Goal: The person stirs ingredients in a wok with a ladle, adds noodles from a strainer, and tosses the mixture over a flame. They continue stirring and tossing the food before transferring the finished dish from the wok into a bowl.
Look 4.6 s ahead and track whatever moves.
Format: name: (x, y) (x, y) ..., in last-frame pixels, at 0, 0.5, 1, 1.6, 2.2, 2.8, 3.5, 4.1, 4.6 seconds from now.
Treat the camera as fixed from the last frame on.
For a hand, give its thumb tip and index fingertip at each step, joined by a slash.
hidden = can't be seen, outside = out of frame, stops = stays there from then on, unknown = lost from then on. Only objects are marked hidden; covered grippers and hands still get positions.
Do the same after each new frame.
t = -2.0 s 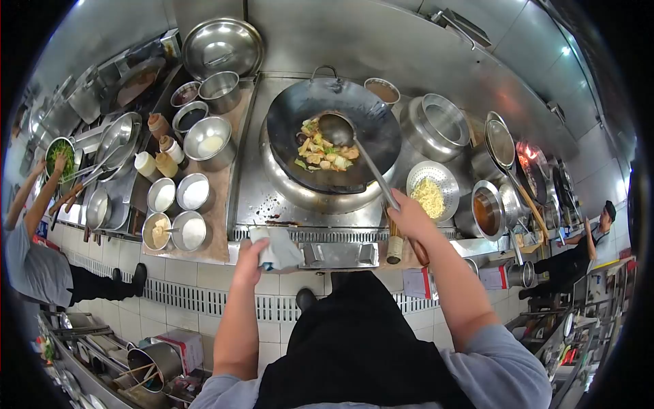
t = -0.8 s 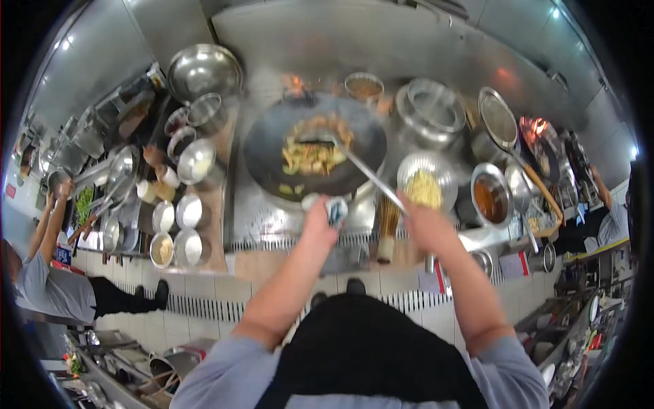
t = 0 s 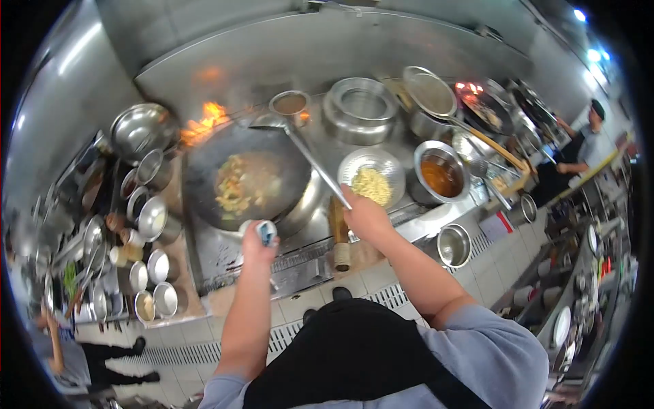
long steel ladle with wooden grip: (313, 162) (447, 178) (445, 181) (445, 181) (445, 181) (445, 181) (445, 181) (445, 181) (444, 175)
white and blue cloth: (262, 231) hidden hidden (228, 303) (219, 329) (224, 332) (234, 330) (259, 287) (263, 234)
perforated steel strainer: (371, 179) (371, 179) (371, 179) (379, 182) (268, 146) (242, 158) (292, 98) (370, 180) (370, 180)
yellow noodles: (371, 187) (371, 187) (371, 187) (379, 192) (277, 152) (246, 172) (246, 181) stops
left hand: (258, 216)/(260, 217) (268, 216)/(275, 222) (289, 227)/(296, 237) (219, 286)/(234, 295) (208, 315)/(223, 318) (212, 319)/(227, 320) (222, 317)/(237, 317) (244, 267)/(262, 269) (249, 217)/(262, 220)
right hand: (353, 209)/(349, 184) (457, 201)/(458, 186) (394, 233)/(399, 238) (384, 244)/(385, 245) (298, 216)/(302, 211) (293, 192)/(291, 169) (336, 173)/(335, 168) (412, 221)/(421, 213) (449, 202)/(453, 195)

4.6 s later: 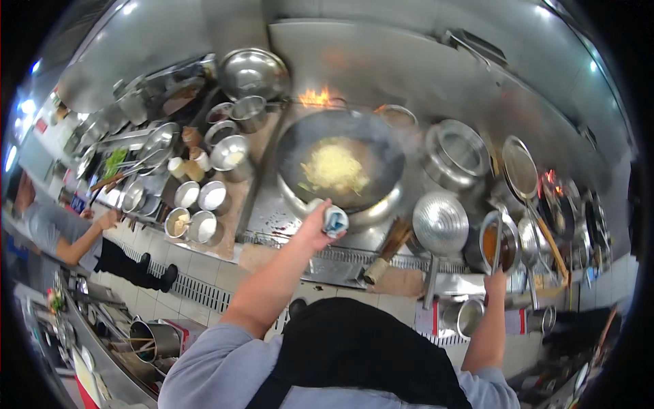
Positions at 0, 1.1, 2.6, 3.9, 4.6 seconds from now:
large black wok: (340, 162) (338, 165) (334, 179) (326, 157) (325, 180)
long steel ladle with wooden grip: (499, 248) (368, 189) (383, 193) (360, 177) (379, 208)
white and blue cloth: (331, 218) (336, 223) (326, 249) (307, 241) (324, 241)
yellow noodles: (334, 166) (336, 153) (336, 152) (334, 158) (321, 178)
stir-fry meat and vegetable pieces: (334, 176) (335, 170) (328, 176) (330, 172) (323, 183)
left hand: (327, 197)/(336, 206) (332, 209)/(338, 210) (327, 234)/(330, 237) (309, 223)/(316, 228) (324, 217)/(329, 219)
right hand: (492, 274)/(497, 270) (408, 218)/(398, 201) (433, 235)/(420, 209) (386, 215)/(388, 197) (421, 237)/(414, 217)

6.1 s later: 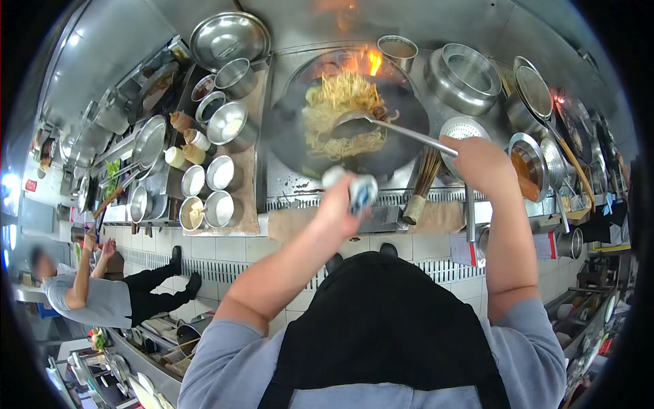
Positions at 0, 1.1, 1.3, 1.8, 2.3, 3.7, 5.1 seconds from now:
large black wok: (348, 128) (343, 98) (343, 98) (343, 98) (343, 98) (344, 100) (350, 128)
long steel ladle with wooden grip: (407, 133) (397, 80) (369, 91) (370, 101) (373, 110) (421, 106) (408, 126)
white and blue cloth: (357, 189) (339, 196) (328, 197) (336, 202) (339, 206) (364, 163) (365, 213)
yellow noodles: (344, 110) (335, 102) (332, 104) (334, 105) (340, 106) (345, 99) (344, 101)
stir-fry meat and vegetable pieces: (344, 115) (338, 105) (333, 107) (333, 108) (338, 108) (347, 98) (346, 102)
left hand: (352, 173)/(356, 176) (336, 170)/(344, 181) (325, 176)/(334, 183) (334, 182)/(341, 187) (339, 186)/(346, 190) (361, 144)/(361, 145) (365, 193)/(366, 194)
right hand: (460, 157)/(444, 132) (407, 110)/(408, 92) (395, 116)/(392, 98) (398, 122)/(393, 102) (424, 128)/(407, 108) (432, 144)/(436, 128) (458, 160)/(453, 138)

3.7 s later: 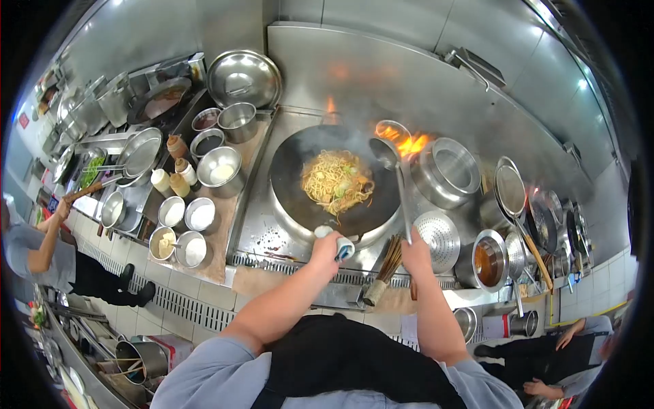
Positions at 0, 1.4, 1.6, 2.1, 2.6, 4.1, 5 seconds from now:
large black wok: (335, 180) (334, 210) (337, 192) (335, 189) (336, 181) stops
long steel ladle with wooden grip: (403, 199) (387, 219) (383, 226) (380, 223) (417, 226) (372, 221) (372, 221)
white and blue cloth: (339, 244) (332, 292) (334, 252) (331, 250) (328, 241) (291, 266) (322, 371)
yellow noodles: (336, 180) (337, 185) (332, 197) (326, 192) (331, 185) (339, 187) (339, 187)
left hand: (340, 226)/(340, 228) (335, 273)/(336, 275) (335, 240)/(338, 243) (332, 240)/(334, 242) (331, 227)/(333, 231) (290, 251)/(301, 255) (336, 364)/(337, 360)
right hand: (405, 238)/(412, 224) (427, 260)/(426, 240) (421, 261)/(418, 242) (415, 259)/(414, 241) (450, 257)/(448, 240) (293, 279)/(311, 250) (369, 395)/(375, 389)

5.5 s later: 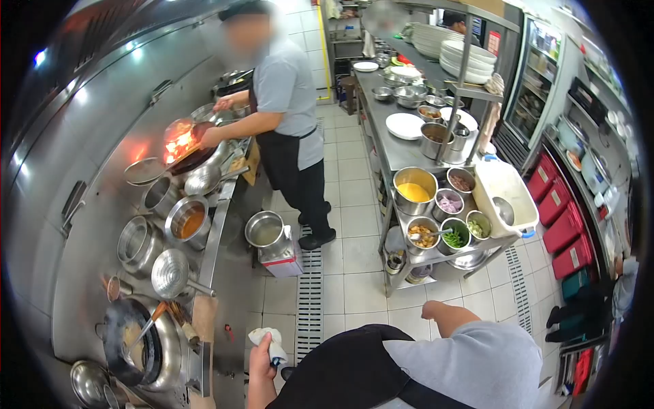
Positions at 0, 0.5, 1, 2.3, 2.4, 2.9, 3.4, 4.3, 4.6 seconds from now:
long steel ladle with wooden grip: (147, 326) (147, 326) (147, 326) (147, 311) (147, 304) (160, 286) (119, 334) (143, 340) (143, 340)
white and blue cloth: (271, 345) (282, 340) (243, 373) (152, 361) (152, 360) (163, 373) (204, 377) (275, 335) (306, 300)
left hand: (267, 331)/(273, 331) (280, 325)/(284, 324) (231, 362)/(236, 359) (145, 357)/(145, 357) (146, 357)/(146, 357) (146, 370)/(155, 366) (191, 372)/(200, 368) (271, 320)/(279, 324) (308, 286)/(310, 291)
right hand: (419, 315)/(426, 313) (401, 325)/(410, 327) (331, 306)/(334, 299) (173, 317)/(169, 311) (169, 312)/(167, 308) (188, 295)/(187, 294) (136, 330)/(127, 325) (364, 285)/(360, 278) (460, 230)/(460, 230)

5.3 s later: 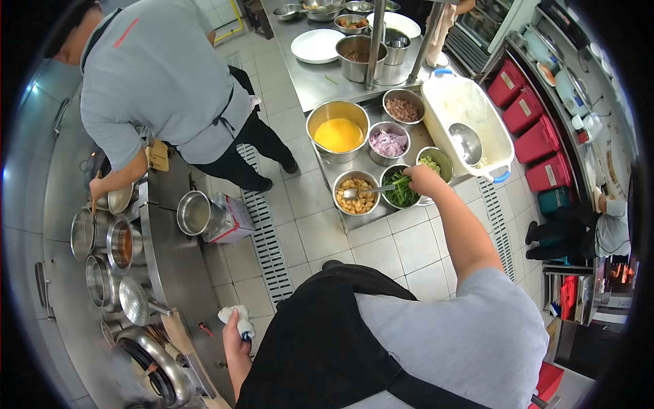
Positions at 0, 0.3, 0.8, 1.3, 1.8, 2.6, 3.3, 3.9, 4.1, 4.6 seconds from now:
long steel ladle with wooden grip: (146, 373) (146, 373) (146, 373) (146, 373) (139, 382) (140, 368) (133, 367) stops
white and blue cloth: (239, 321) (237, 314) (230, 338) (241, 395) outside (160, 381) (161, 394) (163, 391) (179, 392) (165, 395)
yellow noodles: (147, 377) (147, 377) (147, 377) (147, 377) (147, 377) (142, 372) (147, 385) (143, 378) (132, 380) (133, 381)
handful of green scallion pieces: (401, 184) (408, 183) (368, 163) (198, 382) (142, 391) hidden hidden hidden hidden hidden
left hand: (234, 308)/(239, 306) (232, 301)/(237, 300) (222, 327)/(227, 324) (229, 393)/(234, 388) outside (155, 381)/(155, 379) (157, 394)/(157, 393) (159, 391)/(159, 389) (169, 392)/(169, 389) (161, 396)/(160, 394)
right hand: (414, 180)/(406, 172) (419, 182)/(416, 176) (371, 165)/(364, 159) (193, 384)/(193, 385) (143, 385)/(130, 380) (134, 361)/(131, 357) (125, 362)/(122, 359) (130, 361)/(125, 358) (127, 363)/(122, 359) (125, 364)/(122, 361)

